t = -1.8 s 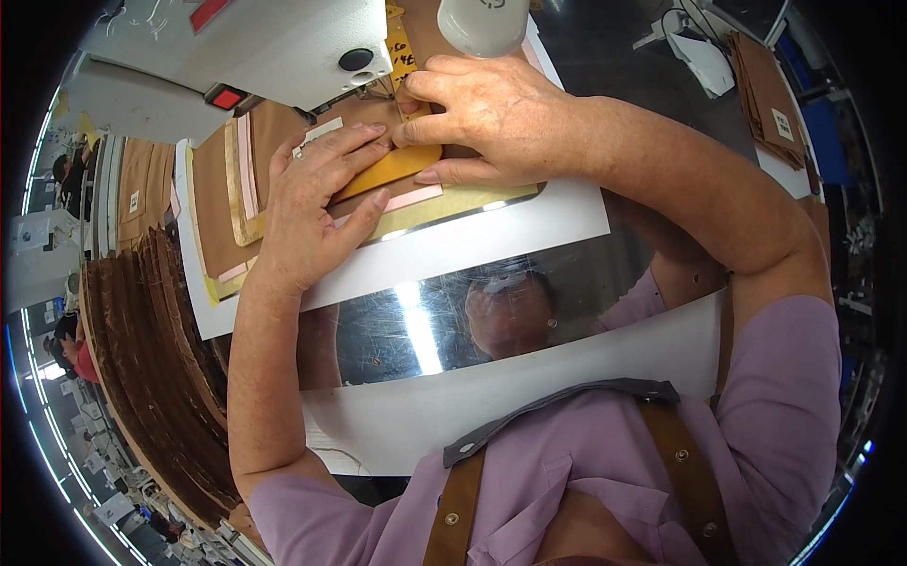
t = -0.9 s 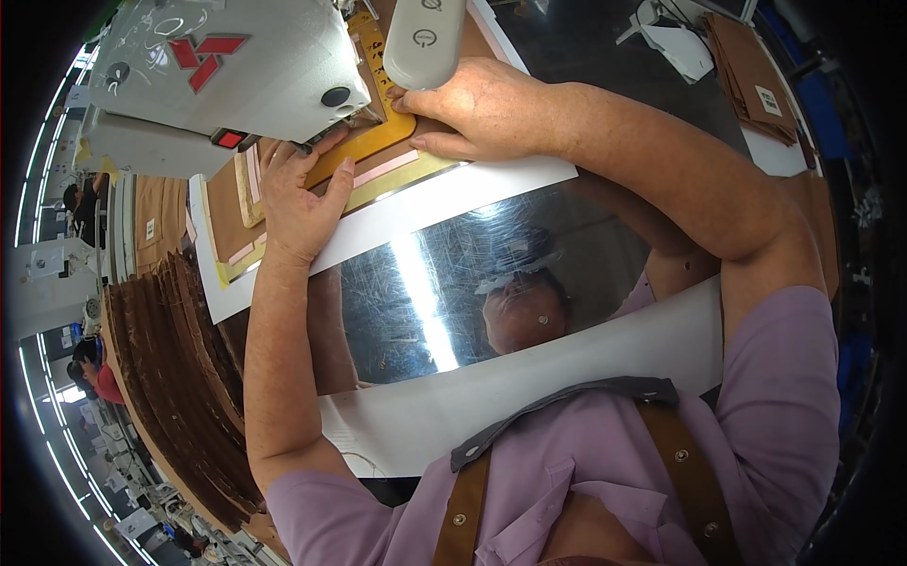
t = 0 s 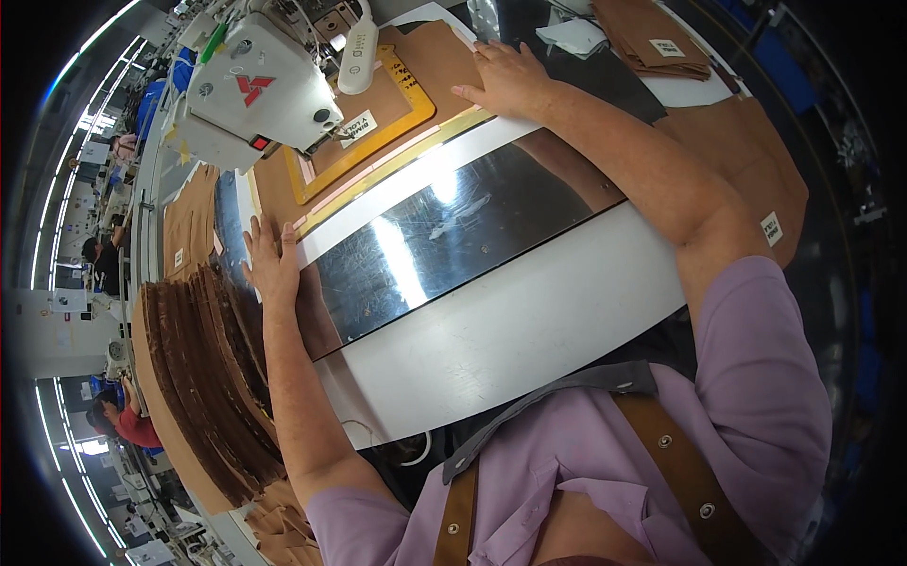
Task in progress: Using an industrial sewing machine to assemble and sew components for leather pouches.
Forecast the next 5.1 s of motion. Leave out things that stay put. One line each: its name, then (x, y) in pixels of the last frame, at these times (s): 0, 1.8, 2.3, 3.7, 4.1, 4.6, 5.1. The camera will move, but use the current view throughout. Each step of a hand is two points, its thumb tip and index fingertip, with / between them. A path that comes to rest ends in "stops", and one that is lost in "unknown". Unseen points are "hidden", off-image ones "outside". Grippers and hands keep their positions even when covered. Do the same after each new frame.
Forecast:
brown panel with sewn labelled pocket: (371, 120) (733, 201) (753, 219) (727, 238) (724, 241) (726, 246) (787, 245)
left hand: (290, 225)/(263, 216) (654, 234)/(686, 220) (672, 248)/(691, 243) (685, 277)/(705, 254) unknown
right hand: (457, 89)/(476, 52) (793, 232)/(770, 221) (786, 232)/(785, 223) (734, 270)/(737, 277) (723, 261)/(735, 279) (703, 300)/(701, 310) (772, 115)/(770, 110)

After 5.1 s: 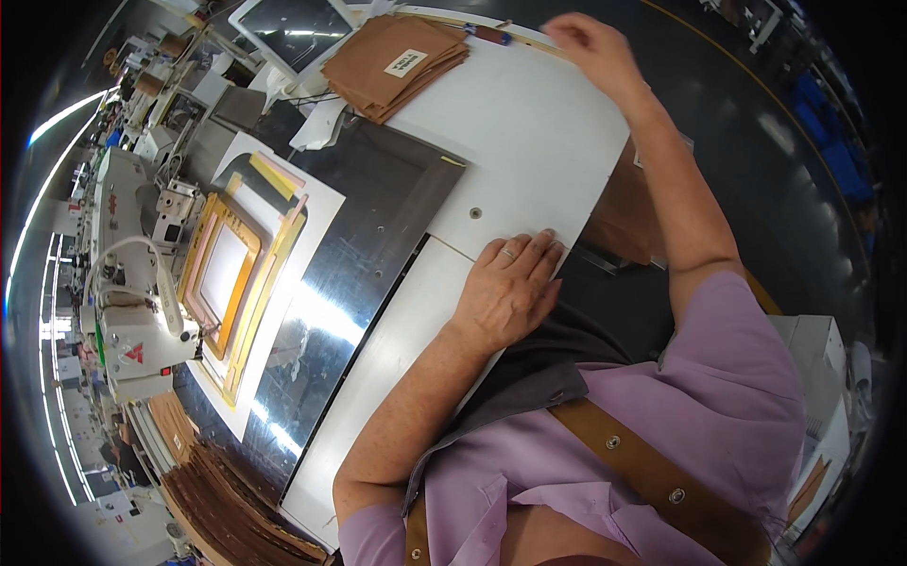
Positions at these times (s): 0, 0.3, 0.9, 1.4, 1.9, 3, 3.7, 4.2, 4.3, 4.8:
large plain brown panel: hidden hidden hidden hidden hidden hidden outside outside outside (201, 546)
left hand: (550, 283)/(557, 246) (488, 312)/(480, 275) (384, 347)/(371, 328) (271, 282)/(267, 277) (249, 334)/(234, 333) (285, 328)/(241, 318) (278, 325)/(239, 321) (187, 449)/(177, 459) (181, 499)/(181, 509) (215, 542)/(212, 542)
right hand: (552, 39)/(551, 34) (332, 118)/(337, 111) (318, 120)/(317, 110) (282, 216)/(280, 209) (308, 307)/(280, 278) (291, 307)/(270, 257) (283, 298)/(275, 241) (278, 239)/(281, 192) (279, 231)/(280, 193) (284, 231)/(286, 205)

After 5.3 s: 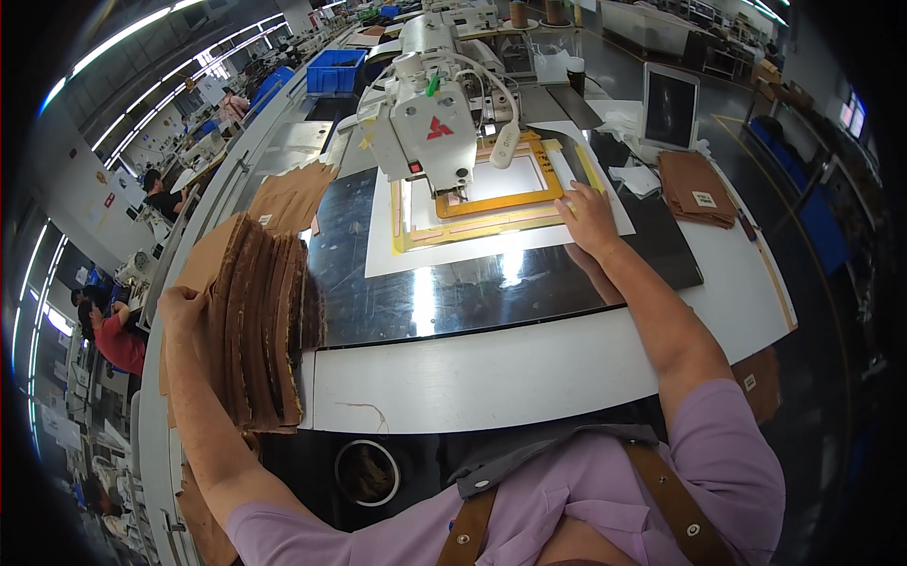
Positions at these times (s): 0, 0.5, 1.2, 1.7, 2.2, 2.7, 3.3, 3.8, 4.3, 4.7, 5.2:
large plain brown panel: (196, 283) (190, 300) (185, 307) (195, 297) (562, 322) (557, 326) (534, 305) (518, 281) (503, 221) (514, 216) (505, 186)
left hand: (200, 296)/(193, 298) (201, 299)/(193, 298) (200, 299)/(194, 301) (200, 282)/(197, 282) (501, 379)/(498, 362) (489, 254)/(474, 222) (428, 236)/(422, 235) (399, 204)/(393, 205) (386, 195)/(379, 195) (385, 213)/(376, 209) (428, 241)/(405, 216)
right hand: (557, 205)/(565, 196) (566, 199)/(568, 190) (571, 204)/(571, 194) (567, 243)/(562, 236) (587, 237)/(533, 254) (612, 219)/(595, 229) (574, 210)/(576, 210) (553, 179)/(562, 183) (533, 121)/(541, 125) (574, 166)/(577, 156) (587, 215)/(585, 185)

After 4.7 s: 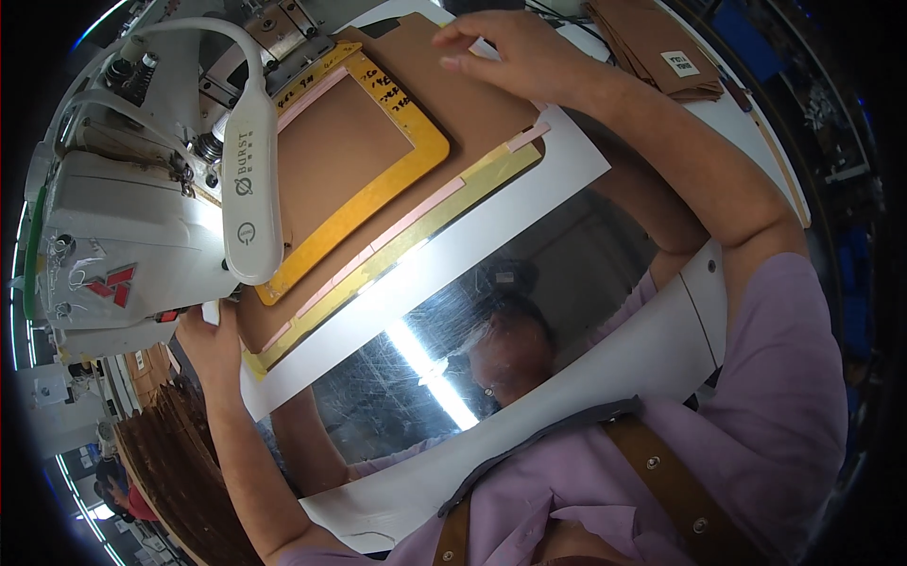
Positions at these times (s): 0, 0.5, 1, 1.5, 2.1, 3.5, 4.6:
large plain brown panel: (383, 170) (348, 164) (328, 201) (331, 197) (354, 180) (347, 171) (347, 171)
left hand: (219, 293)/(210, 284) (285, 317)/(240, 291) (325, 348)/(263, 311) (333, 368)/(264, 323) (314, 365)/(256, 330) (305, 354)/(250, 329) (305, 353)/(251, 317)
right hand: (445, 66)/(443, 44) (502, 145)/(479, 90) (521, 150)/(487, 110) (549, 189)/(515, 130) (549, 184)/(519, 127) (563, 162)/(536, 114) (554, 164)/(534, 115)

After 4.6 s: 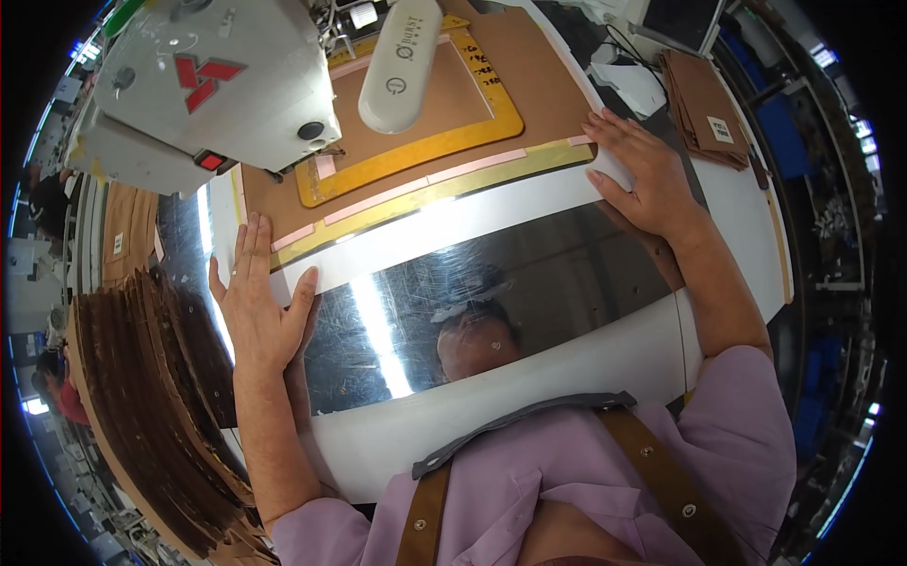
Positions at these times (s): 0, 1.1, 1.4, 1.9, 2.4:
small brown pocket piece with label: (706, 110) (721, 105) (583, 250) (561, 273) (538, 261)
left hand: (309, 271)/(264, 218) (284, 256)/(258, 220) (461, 243)/(422, 177) (491, 231)/(483, 189) (459, 188)/(454, 183)
right hand: (597, 171)/(592, 126) (714, 137)/(719, 134) (551, 313)/(556, 301) (523, 222)/(535, 192) (516, 196)/(522, 188)

